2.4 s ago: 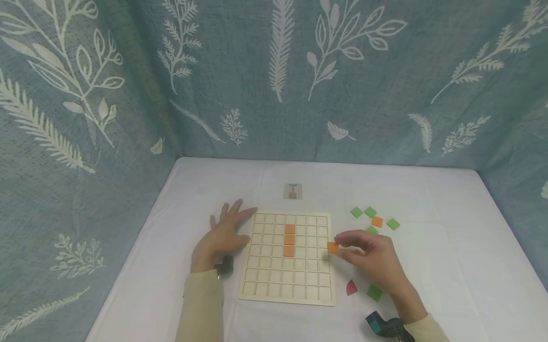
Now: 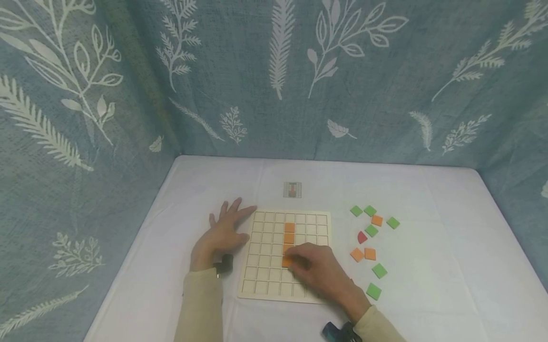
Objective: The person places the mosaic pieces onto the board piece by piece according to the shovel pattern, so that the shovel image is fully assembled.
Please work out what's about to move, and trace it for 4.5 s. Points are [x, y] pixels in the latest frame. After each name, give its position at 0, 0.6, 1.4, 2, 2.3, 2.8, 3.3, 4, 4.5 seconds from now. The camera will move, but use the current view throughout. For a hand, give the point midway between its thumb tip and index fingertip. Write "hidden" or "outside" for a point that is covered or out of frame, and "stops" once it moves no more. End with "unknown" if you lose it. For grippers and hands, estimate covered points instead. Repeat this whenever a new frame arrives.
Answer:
right hand: [276, 258] [276, 257] [279, 254] [324, 237] [343, 238] [361, 242] [359, 247] stops

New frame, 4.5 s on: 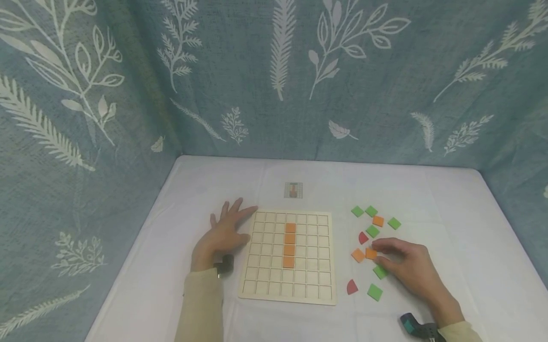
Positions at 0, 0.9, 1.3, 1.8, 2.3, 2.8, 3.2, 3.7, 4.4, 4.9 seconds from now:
orange square tile: [371, 254] [365, 253] [347, 259] [319, 265] [305, 265] [296, 268] [290, 273] stops
right hand: [360, 250] [353, 249] [337, 255] [312, 261] [296, 261] [288, 264] [279, 269] stops

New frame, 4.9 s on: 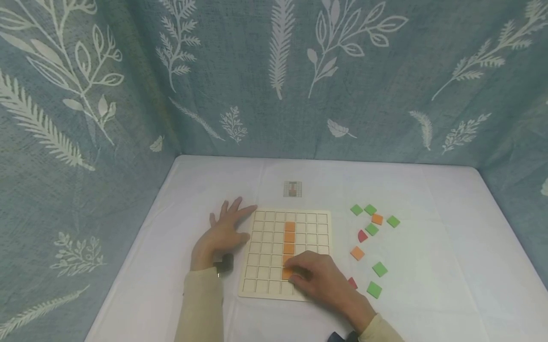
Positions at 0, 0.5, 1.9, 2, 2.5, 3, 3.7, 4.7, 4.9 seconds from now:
right hand: [277, 269] [276, 269] [339, 224] [349, 220] [384, 211] [389, 215] [384, 217] stops

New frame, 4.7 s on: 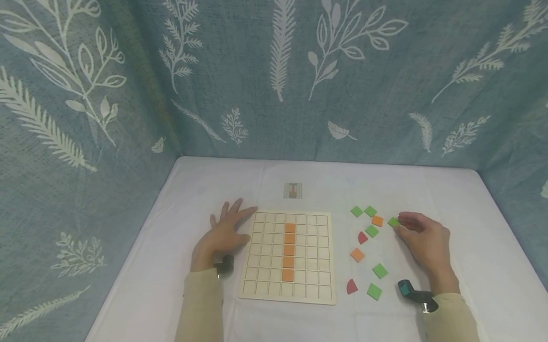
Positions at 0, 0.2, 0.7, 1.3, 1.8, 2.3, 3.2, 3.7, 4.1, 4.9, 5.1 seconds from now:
green square tile: [394, 222] [395, 222] [386, 214] [350, 203] [318, 198] [292, 202] [280, 218] stops
right hand: [384, 220] [386, 220] [376, 211] [342, 201] [311, 196] [284, 199] [270, 214] [271, 214] [270, 214] [301, 211] [319, 210]

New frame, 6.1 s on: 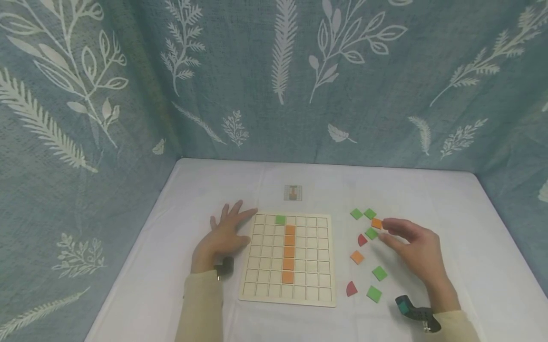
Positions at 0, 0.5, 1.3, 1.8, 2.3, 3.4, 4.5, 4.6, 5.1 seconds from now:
green square tile: [371, 234] [371, 234] [371, 232] [373, 231] [371, 220] [317, 204] [292, 218] stops
right hand: [367, 226] [364, 229] [361, 229] [364, 228] [362, 218] [310, 201] [282, 216] stops

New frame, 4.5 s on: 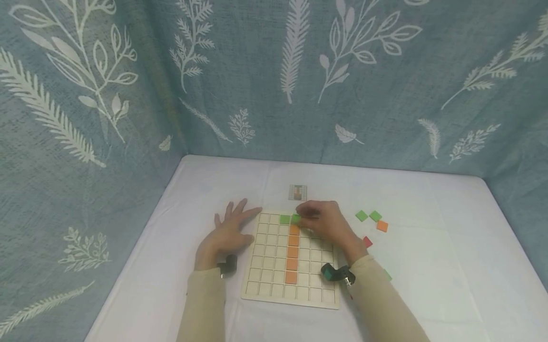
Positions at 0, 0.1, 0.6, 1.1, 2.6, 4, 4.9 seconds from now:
right hand: [286, 216] [285, 216] [285, 216] [283, 216] [361, 208] [364, 213] [365, 213]

